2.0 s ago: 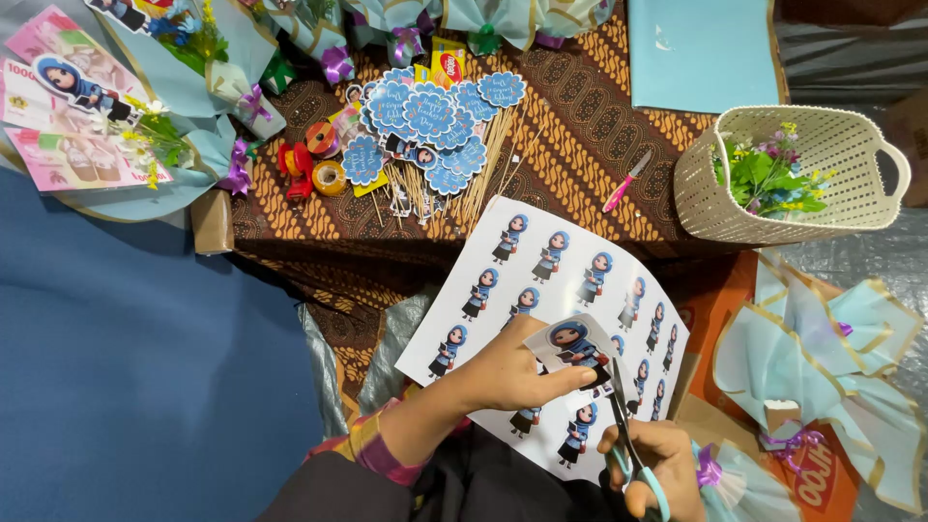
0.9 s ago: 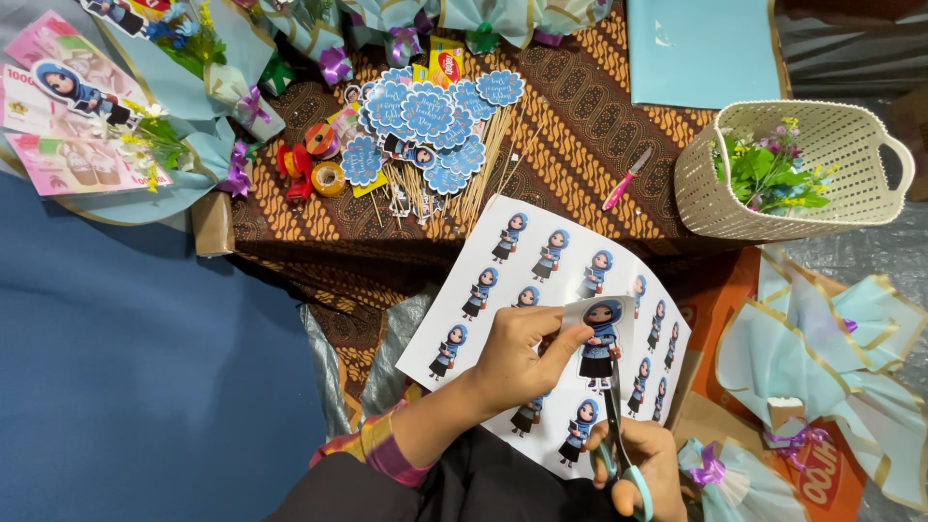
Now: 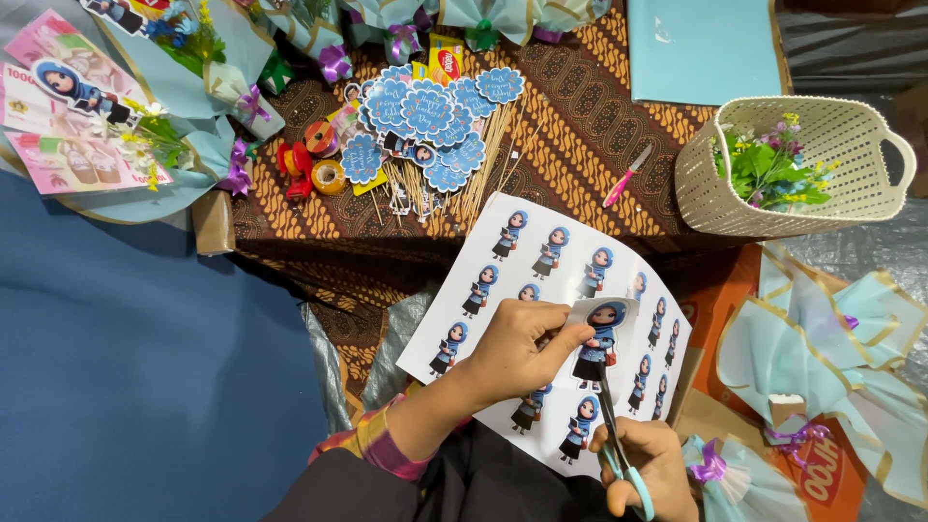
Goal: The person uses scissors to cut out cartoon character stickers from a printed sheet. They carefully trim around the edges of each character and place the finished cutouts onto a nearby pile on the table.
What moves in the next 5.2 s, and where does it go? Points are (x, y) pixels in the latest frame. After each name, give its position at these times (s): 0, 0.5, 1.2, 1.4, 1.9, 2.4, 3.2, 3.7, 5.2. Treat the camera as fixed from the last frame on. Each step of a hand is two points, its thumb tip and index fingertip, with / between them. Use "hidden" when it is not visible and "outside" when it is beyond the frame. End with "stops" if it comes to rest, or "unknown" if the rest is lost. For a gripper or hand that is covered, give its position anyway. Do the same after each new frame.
scissors with light blue handles: (610, 432) (609, 427) (635, 422) (643, 426) (639, 418) (631, 417) (617, 422) (614, 425) (608, 434)
cartoon girl sticker cutout: (597, 342) (596, 339) (606, 364) (610, 380) (606, 372) (596, 365) (584, 351) (584, 352) (576, 362)
left hand: (590, 325)/(546, 348) (589, 324)/(552, 347) (608, 364)/(574, 386) (622, 388)/(598, 427) (611, 371)/(599, 388) (599, 363)/(566, 382) (582, 347)/(566, 362) (584, 347)/(535, 357) (578, 359)/(527, 358)
right hand: (618, 500)/(598, 454) (614, 494)/(593, 448) (655, 492)/(592, 411) (655, 492)/(594, 421) (651, 488)/(599, 420) (641, 484)/(595, 430) (628, 492)/(587, 431) (632, 490)/(585, 433) (621, 502)/(589, 446)

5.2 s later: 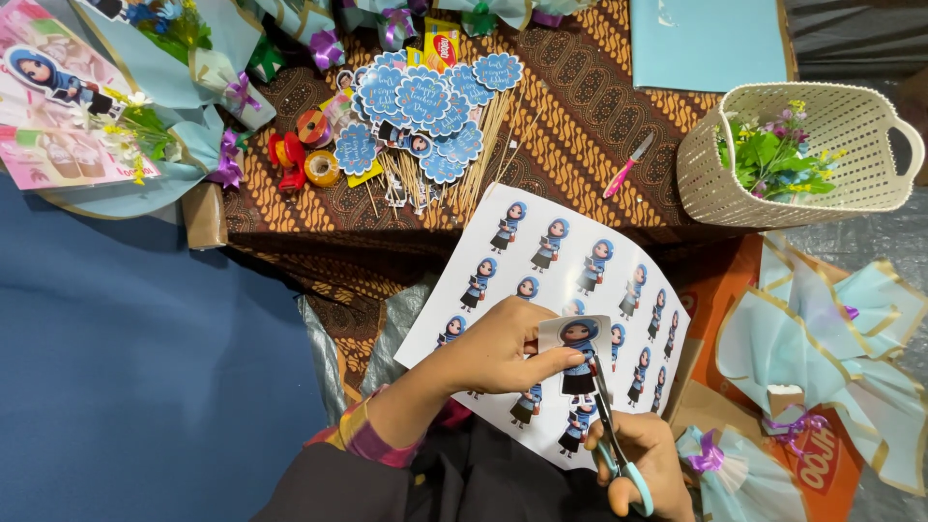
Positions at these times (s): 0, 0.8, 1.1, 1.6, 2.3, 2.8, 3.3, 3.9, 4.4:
scissors with light blue handles: (609, 431) (612, 424) (620, 419) (629, 417) (622, 414) (614, 416) (608, 416) (608, 418) (609, 425)
cartoon girl sticker cutout: (577, 360) (588, 362) (597, 363) (606, 371) (599, 365) (584, 360) (583, 344) (585, 350) (591, 366)
left hand: (579, 356)/(527, 356) (588, 359)/(546, 368) (598, 359)/(548, 376) (605, 363)/(589, 388) (595, 361)/(567, 380) (586, 354)/(542, 370) (575, 326)/(558, 354) (578, 329)/(588, 329) (592, 346)/(572, 369)
right hand: (622, 501)/(589, 442) (637, 490)/(578, 426) (644, 488)/(583, 423) (645, 489)/(591, 430) (632, 483)/(588, 423) (625, 483)/(588, 427) (615, 483)/(578, 426) (609, 484)/(578, 429) (629, 492)/(582, 421)

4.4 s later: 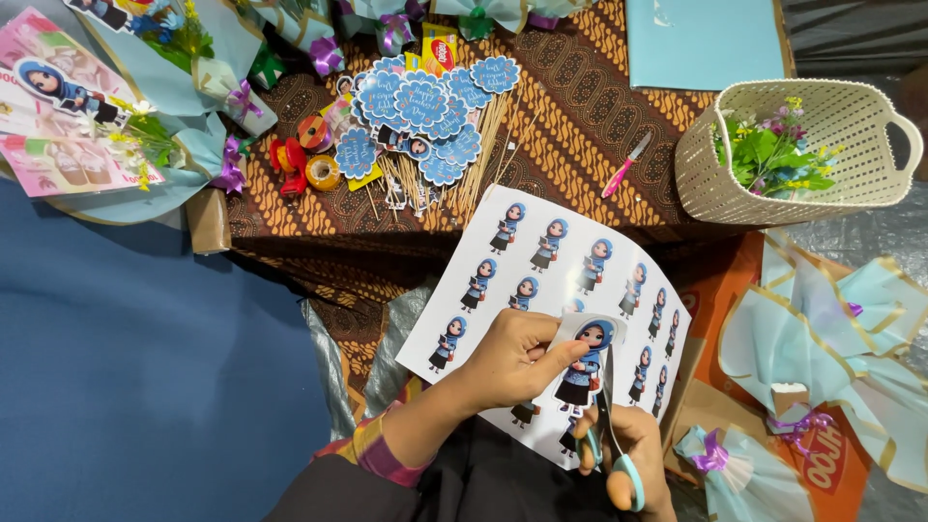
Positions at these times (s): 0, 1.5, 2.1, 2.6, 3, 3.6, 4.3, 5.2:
scissors with light blue handles: (606, 423) (609, 417) (613, 418) (615, 415) (612, 414) (607, 421) (610, 428) (627, 425)
cartoon girl sticker cutout: (584, 364) (591, 363) (596, 370) (597, 369) (590, 370) (581, 373) (586, 375) (606, 404)
left hand: (585, 344)/(566, 367) (586, 341)/(594, 348) (592, 348)/(536, 371) (593, 347)/(550, 378) (590, 348)/(536, 372) (586, 348)/(530, 367) (593, 351)/(532, 370) (602, 364)/(581, 378)
right hand: (625, 489)/(580, 420) (618, 482)/(579, 426) (619, 486)/(579, 429) (618, 481)/(584, 428) (615, 481)/(583, 429) (610, 485)/(583, 430) (608, 485)/(587, 432) (644, 491)/(584, 435)

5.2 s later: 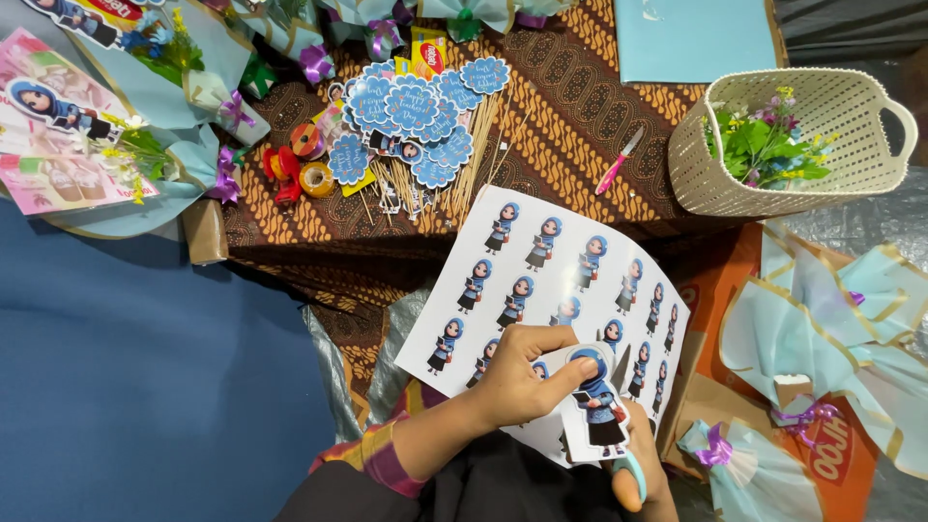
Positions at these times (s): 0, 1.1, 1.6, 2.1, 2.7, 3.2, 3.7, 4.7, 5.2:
scissors with light blue handles: (619, 422) (616, 418) (614, 415) (609, 417) (603, 418) (603, 421) (598, 427) (599, 409) (600, 413)
cartoon girl sticker cutout: (596, 402) (607, 402) (601, 404) (590, 404) (578, 406) (569, 411) (557, 415) (570, 396) (568, 400)
left hand: (590, 361)/(570, 376) (597, 366)/(568, 383) (585, 357)/(584, 378) (579, 354)/(576, 381) (577, 358)/(550, 384) (571, 360)/(544, 387) (565, 369)/(536, 388) (581, 361)/(565, 387) (581, 366)/(564, 390)
right hand: (636, 487)/(578, 432) (618, 487)/(583, 435) (610, 482)/(598, 443) (609, 481)/(577, 425) (604, 487)/(588, 456) (598, 487)/(566, 425) (599, 490)/(595, 460) (593, 466)/(570, 428) (601, 471)/(568, 425)

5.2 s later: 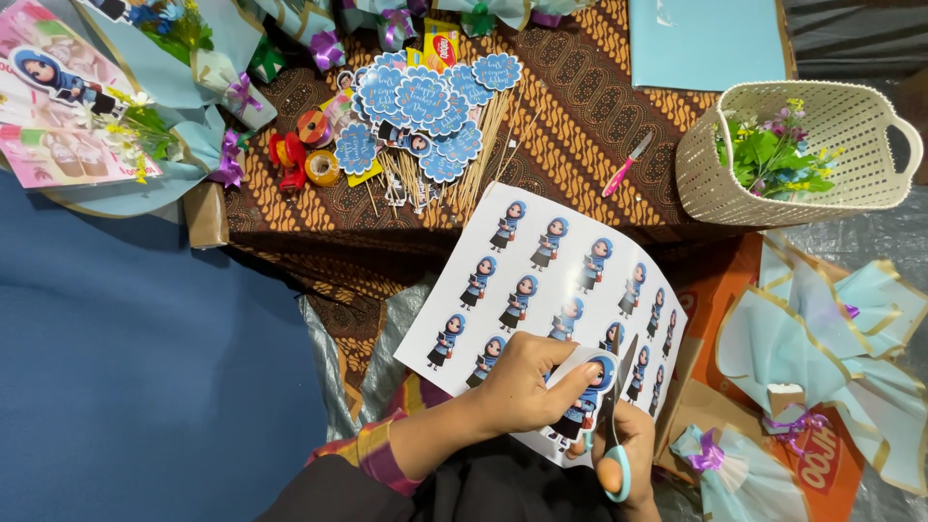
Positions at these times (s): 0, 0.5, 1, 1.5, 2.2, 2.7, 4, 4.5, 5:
scissors with light blue handles: (609, 415) (611, 418) (614, 422) (615, 429) (610, 432) (605, 433) (594, 401) (599, 409) (601, 411)
cartoon girl sticker cutout: (580, 400) (573, 405) (571, 406) (563, 406) (549, 407) (545, 410) (562, 339) (569, 361) (572, 367)
left hand: (595, 367)/(576, 390) (594, 370)/(564, 398) (597, 373)/(564, 400) (586, 373)/(569, 395) (576, 384)/(536, 389) (577, 390)/(531, 395) (597, 361)/(579, 382) (602, 362)/(594, 383) (606, 365)/(590, 397)
right hand: (610, 472)/(574, 425) (613, 482)/(583, 435) (620, 486)/(590, 432) (620, 491)/(589, 434) (624, 502)/(590, 443) (621, 505)/(588, 448) (569, 450)/(571, 402) (583, 468)/(562, 416) (584, 469)/(566, 429)

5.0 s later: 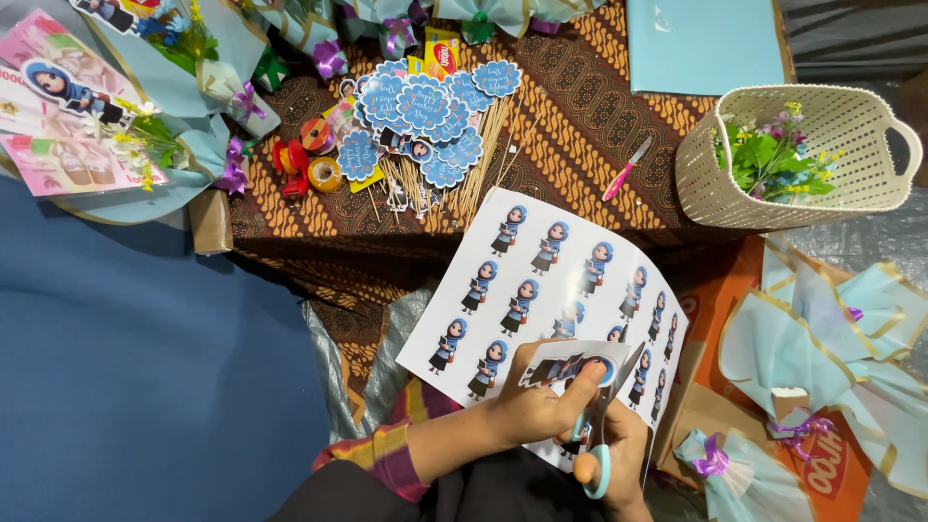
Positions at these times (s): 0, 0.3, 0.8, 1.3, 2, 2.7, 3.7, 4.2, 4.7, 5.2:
cartoon girl sticker cutout: (570, 368) (571, 370) (570, 364) (569, 363) (569, 343) (572, 353) (584, 340) (591, 352) stops
left hand: (604, 366)/(589, 398) (606, 366)/(584, 408) (602, 366)/(594, 401) (600, 366)/(591, 403) (584, 341)/(551, 378) (583, 346)/(562, 369) (575, 335)/(542, 355) (582, 342)/(544, 367) stops
right hand: (583, 469)/(566, 430) (585, 470)/(567, 431) (589, 472)/(571, 422) (588, 474)/(574, 417) (585, 470)/(577, 419) (591, 481)/(567, 424) (594, 477)/(578, 423) (605, 489)/(571, 425) (600, 490)/(575, 433) (596, 487)/(580, 425)

